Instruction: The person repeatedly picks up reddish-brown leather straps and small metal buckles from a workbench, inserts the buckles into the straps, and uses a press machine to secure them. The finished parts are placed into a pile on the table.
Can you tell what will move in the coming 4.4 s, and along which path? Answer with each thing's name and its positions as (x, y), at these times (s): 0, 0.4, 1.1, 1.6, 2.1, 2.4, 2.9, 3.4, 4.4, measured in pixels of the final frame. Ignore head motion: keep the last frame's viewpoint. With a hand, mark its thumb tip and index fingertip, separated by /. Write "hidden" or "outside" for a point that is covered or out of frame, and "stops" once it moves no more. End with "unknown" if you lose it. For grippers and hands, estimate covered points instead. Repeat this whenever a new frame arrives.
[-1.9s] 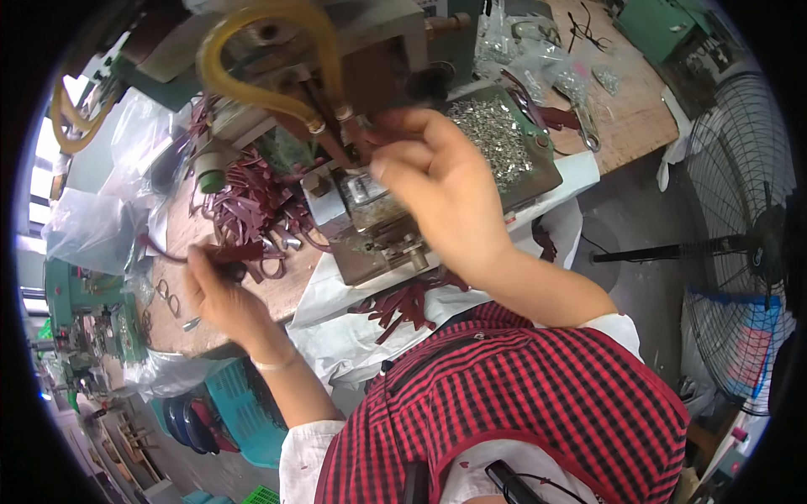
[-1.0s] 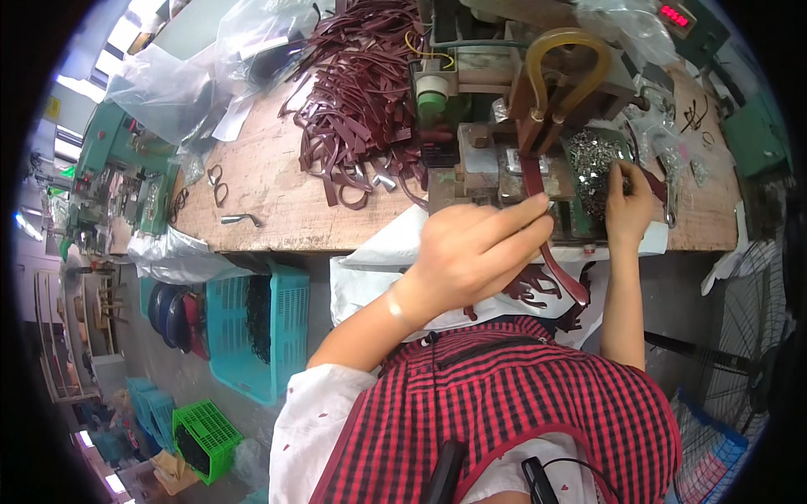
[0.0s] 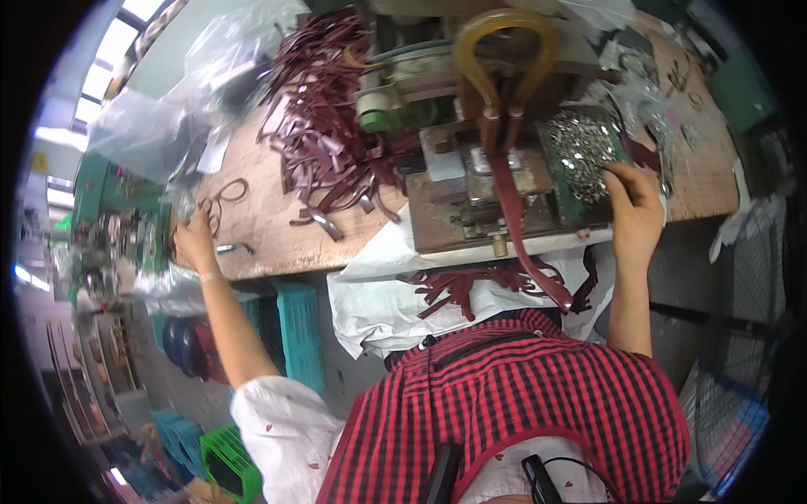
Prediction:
reddish-brown strap: hidden (311, 219) (514, 231) (518, 231) (518, 231) (518, 231) (518, 231) hidden hidden
reddish-brown strap: hidden hidden hidden hidden hidden hidden (336, 158) (519, 240) (520, 227)
left hand: (195, 208)/(187, 225) (308, 190)/(301, 211) (516, 227)/(518, 231) (374, 200)/(366, 182) (272, 157)/(271, 168) (341, 146)/(336, 141) (335, 157)/(335, 149) (518, 228)/(522, 220) (248, 171)/(243, 164)
right hand: (607, 177)/(607, 167) (505, 145)/(513, 113) (589, 158)/(597, 153) (599, 158)/(599, 145) (598, 166)/(600, 153) (585, 158)/(586, 150) (508, 145)/(516, 121) (561, 154)/(559, 131) (584, 152)/(588, 144)

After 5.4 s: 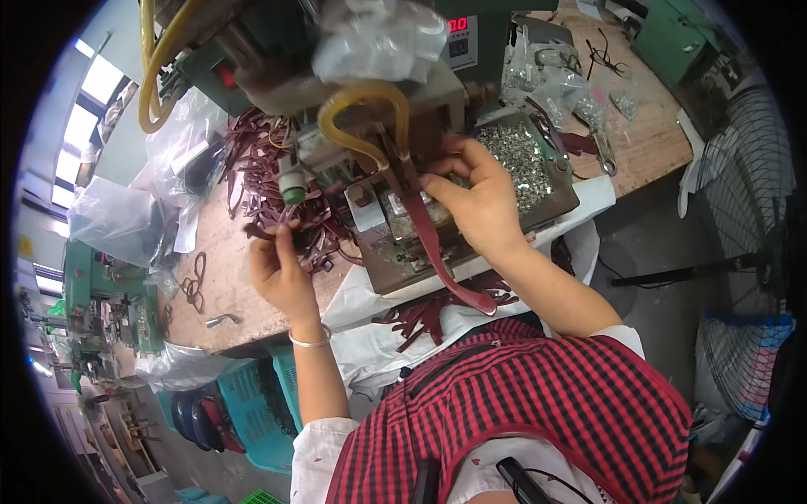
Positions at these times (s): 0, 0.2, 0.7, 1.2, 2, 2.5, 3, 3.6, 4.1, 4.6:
reddish-brown strap: (271, 234) (311, 240) (436, 254) (445, 258) (445, 258) (445, 258) hidden hidden hidden hidden
reddish-brown strap: hidden hidden hidden hidden (254, 208) (249, 238) (347, 244) (249, 224) (267, 247) (252, 183)
left hand: (283, 235)/(285, 235) (280, 275)/(286, 266) (449, 252)/(442, 255) (343, 215)/(295, 188) (266, 212)/(262, 211) (257, 232)/(264, 233) (312, 258)/(304, 248) (257, 203)/(257, 197) (267, 223)/(270, 215) (247, 180)/(254, 179)
right hand: (421, 183)/(427, 149) (415, 189)/(419, 145) (511, 173)/(513, 163) (519, 156)/(521, 149) (533, 177)/(530, 167) (425, 177)/(433, 149) (418, 217)/(413, 141) (540, 160)/(539, 161) (477, 170)/(477, 158) (412, 187)/(416, 147)

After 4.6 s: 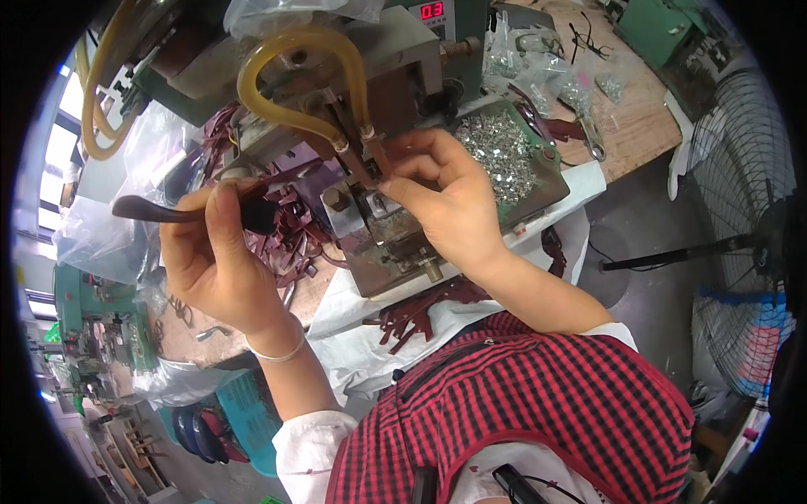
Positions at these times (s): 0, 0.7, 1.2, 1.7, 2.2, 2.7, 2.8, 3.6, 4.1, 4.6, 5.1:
reddish-brown strap: (217, 202) (418, 258) (427, 261) (427, 261) (427, 261) hidden hidden hidden hidden hidden hidden
reddish-brown strap: hidden hidden hidden hidden (260, 246) (229, 206) (230, 208) (416, 264) stops
left hand: (213, 198)/(220, 197) (425, 247)/(424, 248) (247, 292)/(242, 286) (255, 241)/(249, 234) (277, 251)/(276, 253) (240, 201)/(235, 190) (241, 199)/(230, 189) (432, 247)/(425, 249) (328, 269)/(328, 259) (237, 260)/(233, 258) (258, 243)/(262, 243)
right hand: (389, 188)/(392, 145) (476, 165)/(479, 151) (507, 141)/(518, 138) (505, 147)/(512, 132) (485, 150)/(486, 140) (388, 186)/(393, 150) (386, 185)/(389, 147) (491, 145)/(494, 135) (531, 131)/(527, 123) (516, 143)/(513, 134) (416, 172)/(423, 125)

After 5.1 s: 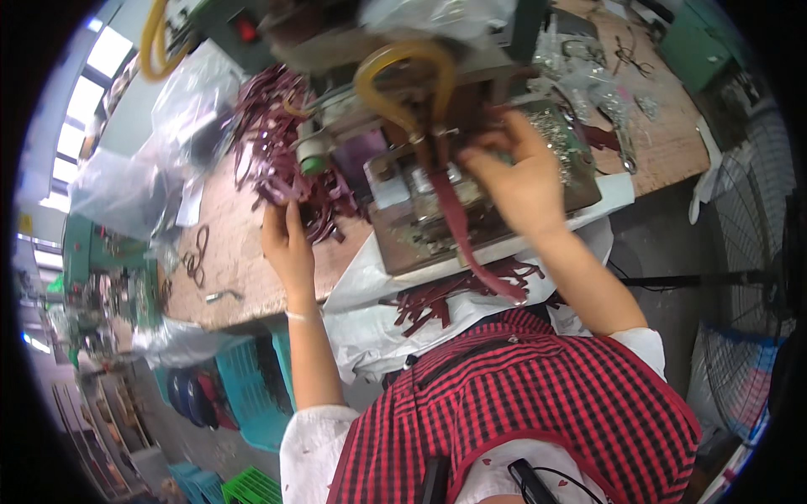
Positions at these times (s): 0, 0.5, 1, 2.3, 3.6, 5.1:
reddish-brown strap: (277, 197) (323, 223) (455, 241) (460, 243) hidden hidden
reddish-brown strap: hidden hidden hidden (321, 187) (464, 242) (463, 244)
left hand: (289, 205)/(294, 205) (360, 202)/(358, 197) (474, 237)/(468, 229) (325, 195)/(322, 194) (452, 264)/(456, 256) (298, 220)/(296, 216)
right hand: (470, 154)/(482, 110) (458, 197)/(462, 131) (522, 145)/(527, 137) (494, 162)/(496, 132) (524, 148)/(526, 133) (459, 157)/(465, 128)

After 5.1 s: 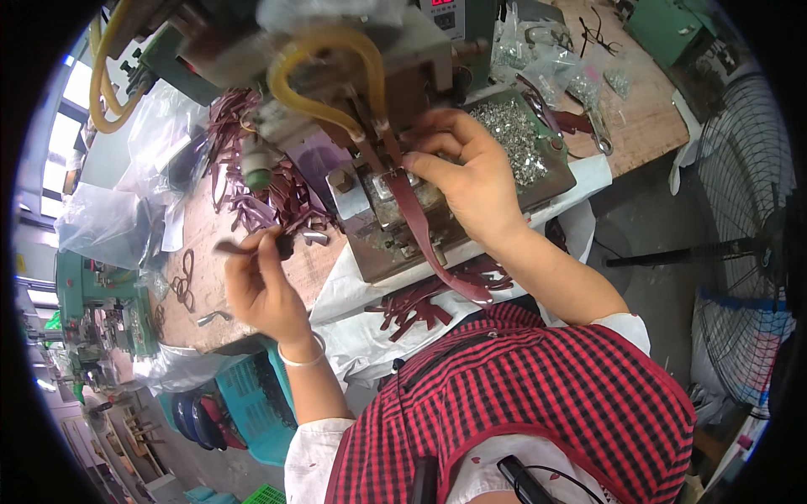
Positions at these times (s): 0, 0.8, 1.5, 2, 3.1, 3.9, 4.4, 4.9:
reddish-brown strap: (262, 241) (419, 242) (427, 243) (427, 243) hidden hidden hidden hidden
reddish-brown strap: hidden hidden hidden (262, 207) (422, 241) (423, 244) (423, 244) hidden
reddish-brown strap: hidden hidden hidden hidden hidden hidden (256, 226) (275, 243)
left hand: (266, 242)/(264, 238) (428, 240)/(428, 240) (257, 243)/(258, 234) (274, 221)/(265, 205) (432, 230)/(430, 230) (248, 244)/(240, 241) (252, 232)/(253, 221) (282, 258)/(278, 252)
right hand: (408, 161)/(413, 131) (511, 126)/(514, 118) (492, 115)/(490, 110) (479, 159)/(474, 147) (508, 133)/(511, 120) (494, 129)/(492, 120) (462, 157)/(464, 144) (391, 176)/(397, 121)

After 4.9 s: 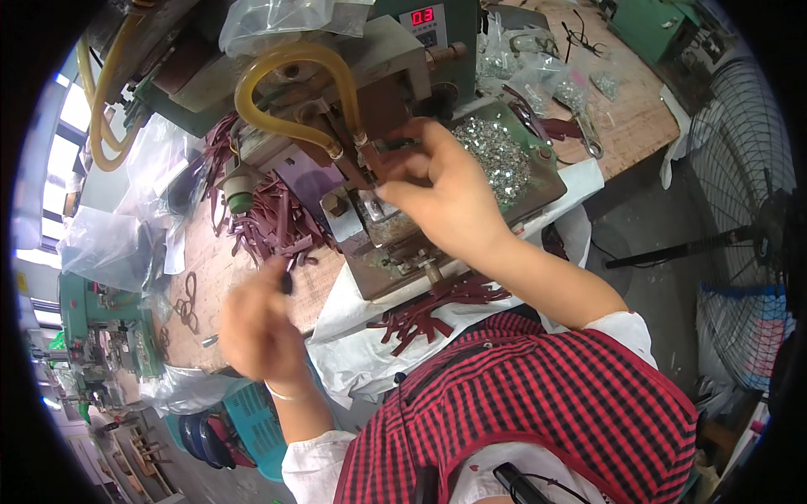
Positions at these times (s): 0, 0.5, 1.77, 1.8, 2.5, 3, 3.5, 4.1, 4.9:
reddish-brown strap: (275, 265) (413, 253) (426, 261) (426, 261) (426, 261) hidden hidden hidden hidden
reddish-brown strap: hidden hidden (244, 242) (249, 248) (208, 290) (422, 258) (432, 254) (432, 254) hidden
left hand: (282, 279)/(279, 273) (462, 300)/(453, 282) (251, 227)/(244, 236) (258, 236)/(251, 246) (218, 276)/(225, 264) (419, 244)/(418, 247) (332, 240)/(286, 224) (255, 256)/(261, 245) (263, 259)/(263, 247)
right hand: (386, 196)/(389, 141) (493, 166)/(495, 149) (537, 172)/(535, 160) (526, 176)/(523, 164) (390, 198)/(391, 152) (495, 166)/(497, 150) (492, 149)/(496, 143) (484, 146)/(481, 136) (391, 197)/(390, 147)

